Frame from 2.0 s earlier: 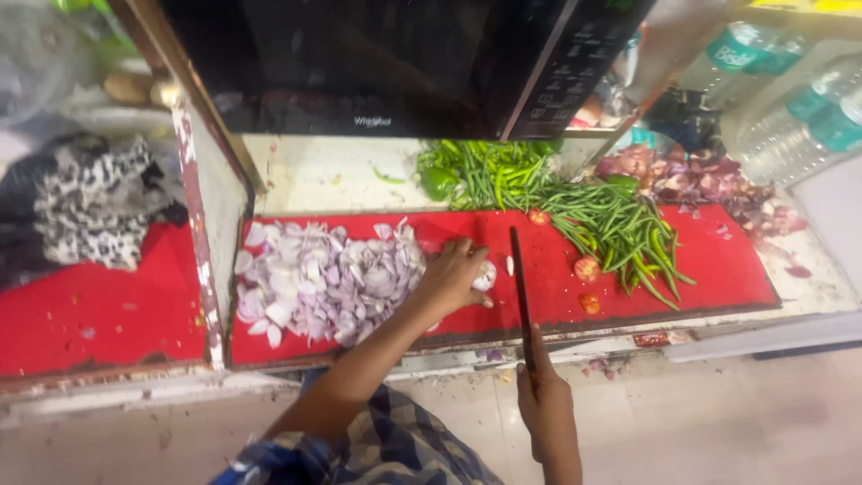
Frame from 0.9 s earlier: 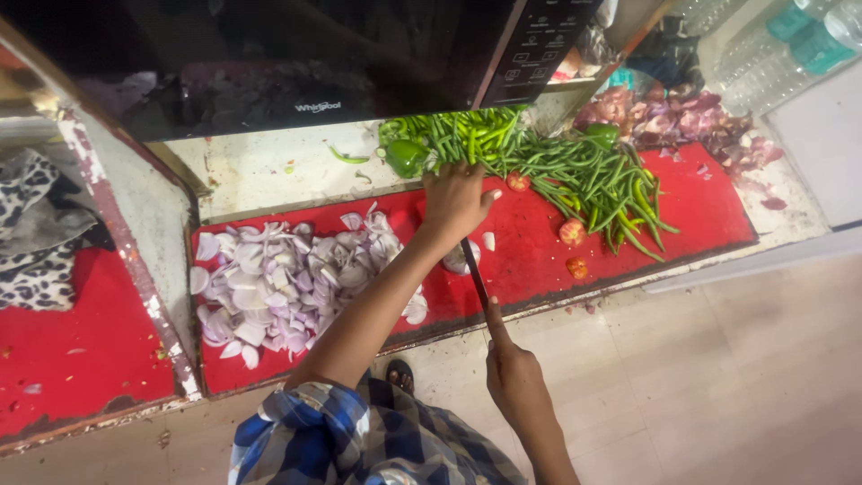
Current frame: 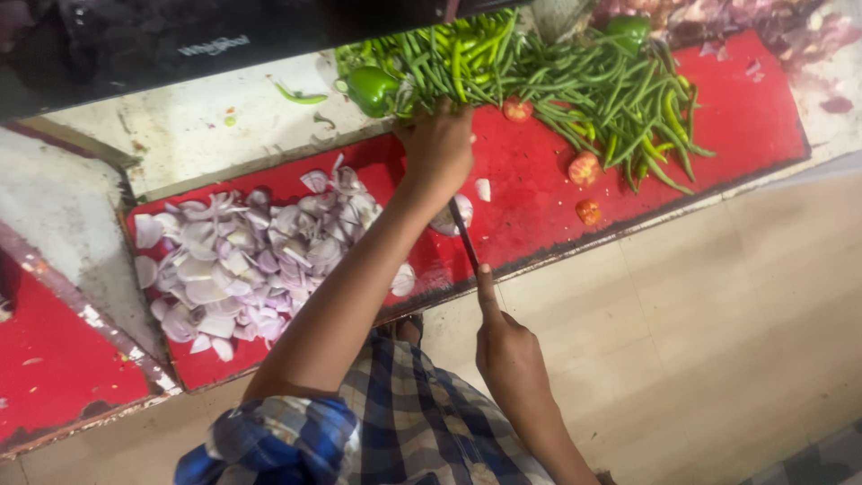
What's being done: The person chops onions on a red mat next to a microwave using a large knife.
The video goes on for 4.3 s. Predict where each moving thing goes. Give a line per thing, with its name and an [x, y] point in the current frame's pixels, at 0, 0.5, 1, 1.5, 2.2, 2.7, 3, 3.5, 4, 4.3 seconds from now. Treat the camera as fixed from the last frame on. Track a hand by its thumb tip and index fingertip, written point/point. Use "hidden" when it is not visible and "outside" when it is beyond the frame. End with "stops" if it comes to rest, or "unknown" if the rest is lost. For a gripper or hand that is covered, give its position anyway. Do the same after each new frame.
large knife with wooden handle: [467, 245] [467, 242] [480, 253] [476, 243] [492, 264] [494, 274] [528, 312] [519, 341] [515, 326] [517, 320]
peeled onion half: [446, 218] [446, 218] [446, 218] [447, 227] [453, 238] [452, 243] [437, 231] [427, 227] [455, 243] [453, 242]
left hand: [459, 133]/[465, 104] [454, 128]/[462, 97] [488, 122]/[467, 79] [460, 228]/[445, 188] [462, 267]/[455, 216] [472, 275]/[462, 217] [474, 267]/[447, 216] [425, 236]/[432, 203] [449, 255]/[470, 223] [436, 252]/[461, 225]
right hand: [490, 331]/[490, 267] [486, 315]/[485, 256] [495, 299]/[495, 247] [494, 317]/[498, 263] [497, 338]/[511, 286] [501, 345]/[508, 291] [547, 403]/[547, 340] [558, 437]/[542, 378] [550, 427]/[534, 361] [550, 420]/[542, 358]

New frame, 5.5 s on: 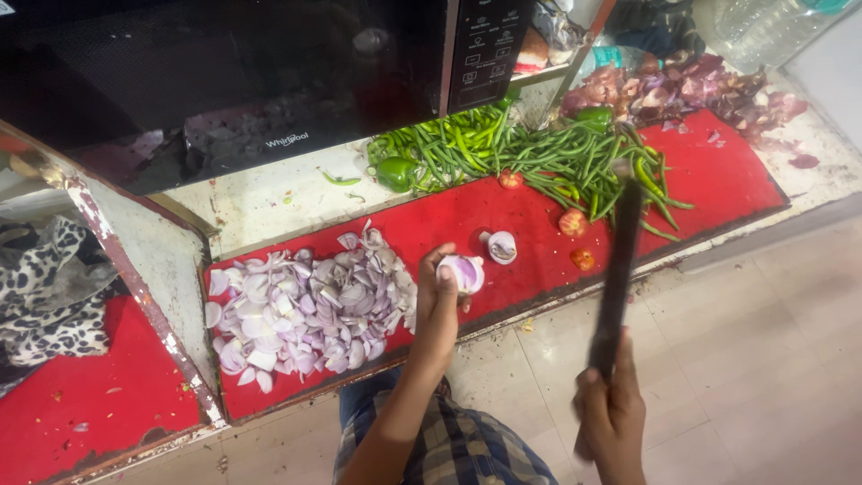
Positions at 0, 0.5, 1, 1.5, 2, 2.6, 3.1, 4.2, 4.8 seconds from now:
large knife with wooden handle: [614, 290] [573, 289] [528, 301] [515, 302] [493, 299] [492, 272] [491, 275] [521, 265] [515, 282]
peeled onion half: [461, 275] [439, 268] [476, 259] [474, 267] [469, 261] [472, 257] [472, 262] [482, 268] [484, 247]
peeled onion half: [501, 247] [501, 247] [510, 225] [547, 208] stops
left hand: [447, 267]/[454, 248] [450, 267]/[434, 250] [469, 242]/[447, 255] [469, 273]/[466, 251] [472, 267]/[453, 257] [474, 265]/[446, 260] [469, 260]/[448, 268] [459, 270]/[480, 238] [479, 262]/[473, 232]
right hand: [593, 378]/[626, 334] [586, 350]/[589, 302] [541, 355]/[544, 314] [522, 364]/[533, 308] [494, 357]/[507, 304] [493, 345]/[503, 287] [490, 324]/[500, 272] [519, 326]/[534, 273] [513, 341]/[528, 289]

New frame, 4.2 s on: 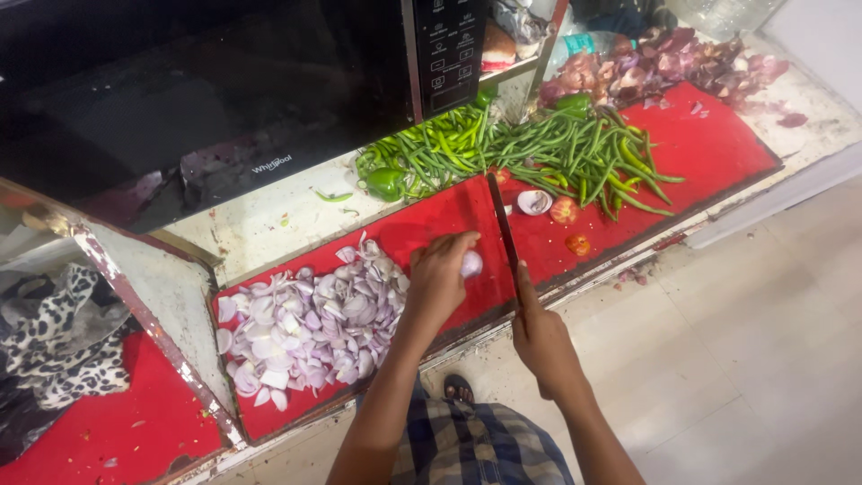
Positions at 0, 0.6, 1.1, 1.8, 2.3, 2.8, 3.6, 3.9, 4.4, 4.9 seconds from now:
large knife with wooden handle: [512, 256] [508, 274] [490, 266] [486, 254] [478, 256] [474, 253] [489, 232] stops
peeled onion half: [469, 264] [466, 245] [469, 247] [468, 238] [461, 238] [459, 244] [456, 259] stops
black microwave door: [215, 97] [215, 97] [215, 97] [215, 97] [215, 97] [215, 97] [215, 97] [229, 136] [167, 296] [173, 250]
left hand: [454, 269]/[469, 235] [472, 258]/[461, 230] [465, 260]/[465, 232] [463, 256]/[465, 226] [458, 255]/[462, 228] [460, 256]/[455, 233] [356, 327]/[344, 318] [378, 301]/[344, 276] [315, 379]/[277, 362] [346, 381]/[307, 364]
right hand: [519, 315]/[527, 262] [515, 331]/[523, 278] [499, 323]/[502, 269] [493, 308]/[496, 256] [482, 322]/[491, 269] [483, 319]/[485, 264] [457, 90]/[468, 71] [437, 159]/[506, 83] [408, 278]/[454, 189] [431, 324]/[417, 272]

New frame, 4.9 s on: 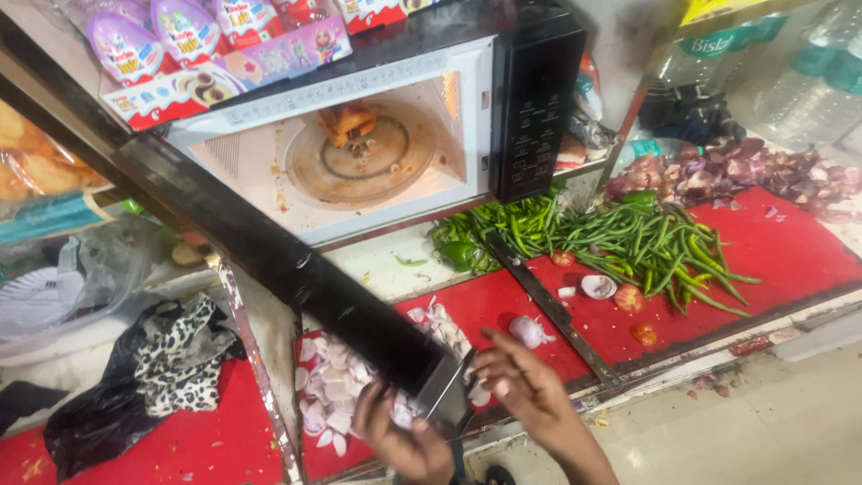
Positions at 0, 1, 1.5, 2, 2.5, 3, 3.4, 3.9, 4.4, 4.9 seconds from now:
large knife with wooden handle: [555, 313] [560, 309] [545, 329] [541, 333] [540, 349] [535, 332] [535, 339] [534, 335] [538, 349] [536, 338]
peeled onion half: [527, 331] [546, 336] [530, 334] [524, 331] [522, 328] [523, 333] [524, 328] [524, 335] [519, 332] [516, 334]
black microwave door: [303, 283] [351, 177] stops
left hand: [413, 416]/[383, 394] [531, 342]/[555, 322] [527, 346]/[529, 319] [525, 342]/[522, 320] [523, 341]/[520, 316] [521, 343]/[524, 321] [522, 338]/[525, 317] [518, 343]/[524, 324] stops
right hand: [493, 382]/[485, 333] [579, 360]/[584, 326] [570, 374]/[574, 364] [552, 388]/[559, 341] [547, 435]/[560, 382] [540, 378]/[541, 328] [543, 409]/[549, 353] [545, 386]/[545, 331] [545, 426]/[557, 380] [546, 374]/[546, 337]

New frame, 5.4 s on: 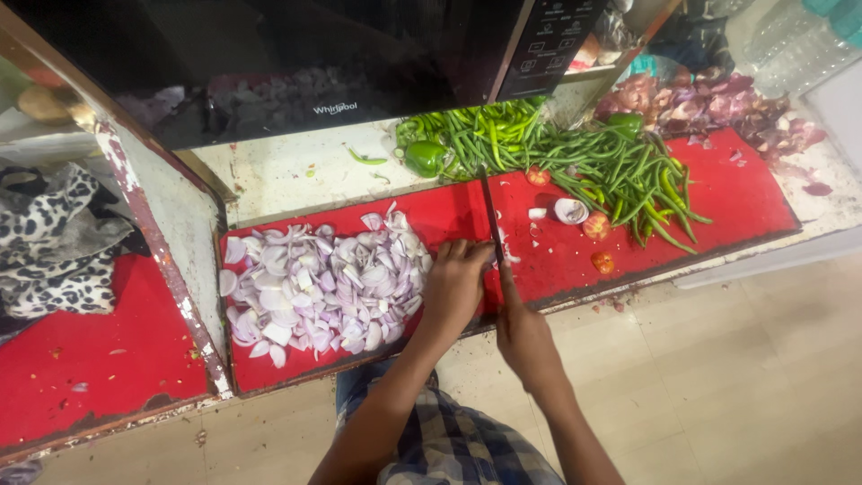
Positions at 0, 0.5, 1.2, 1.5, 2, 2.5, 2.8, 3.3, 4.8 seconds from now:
large knife with wooden handle: [498, 249] [501, 260] [497, 264] [496, 256] [498, 269] [492, 264] [490, 269] [492, 263] [490, 261]
right hand: [502, 312]/[510, 261] [509, 310]/[516, 259] [503, 315]/[510, 266] [504, 306]/[507, 255] [505, 326]/[511, 273] [496, 332]/[507, 278] [496, 326]/[503, 274] [501, 308]/[504, 258] [499, 306]/[500, 255]

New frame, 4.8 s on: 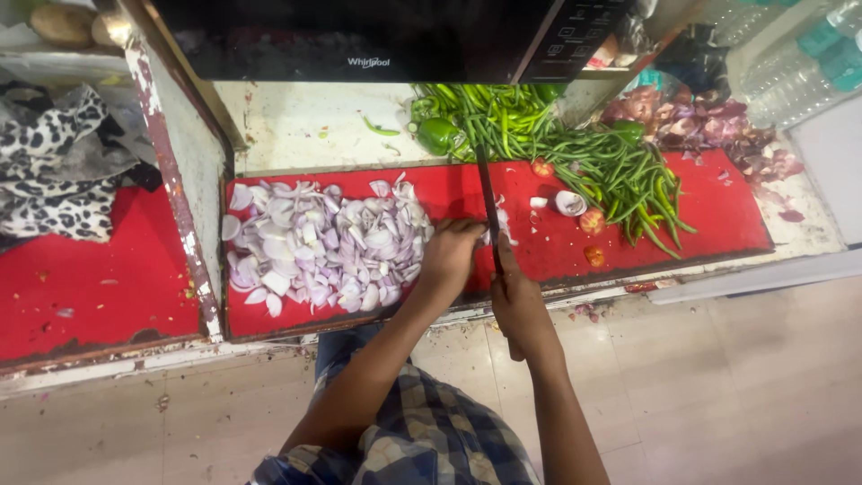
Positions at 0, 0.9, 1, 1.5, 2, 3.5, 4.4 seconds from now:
large knife with wooden handle: [494, 236] [491, 229] [489, 246] [491, 228] [488, 221] stops
right hand: [498, 280]/[505, 232] [491, 279]/[500, 239] [487, 301]/[497, 262] [495, 263]/[499, 220] [496, 261]/[496, 218] [488, 285]/[491, 235] [489, 272]/[491, 227]

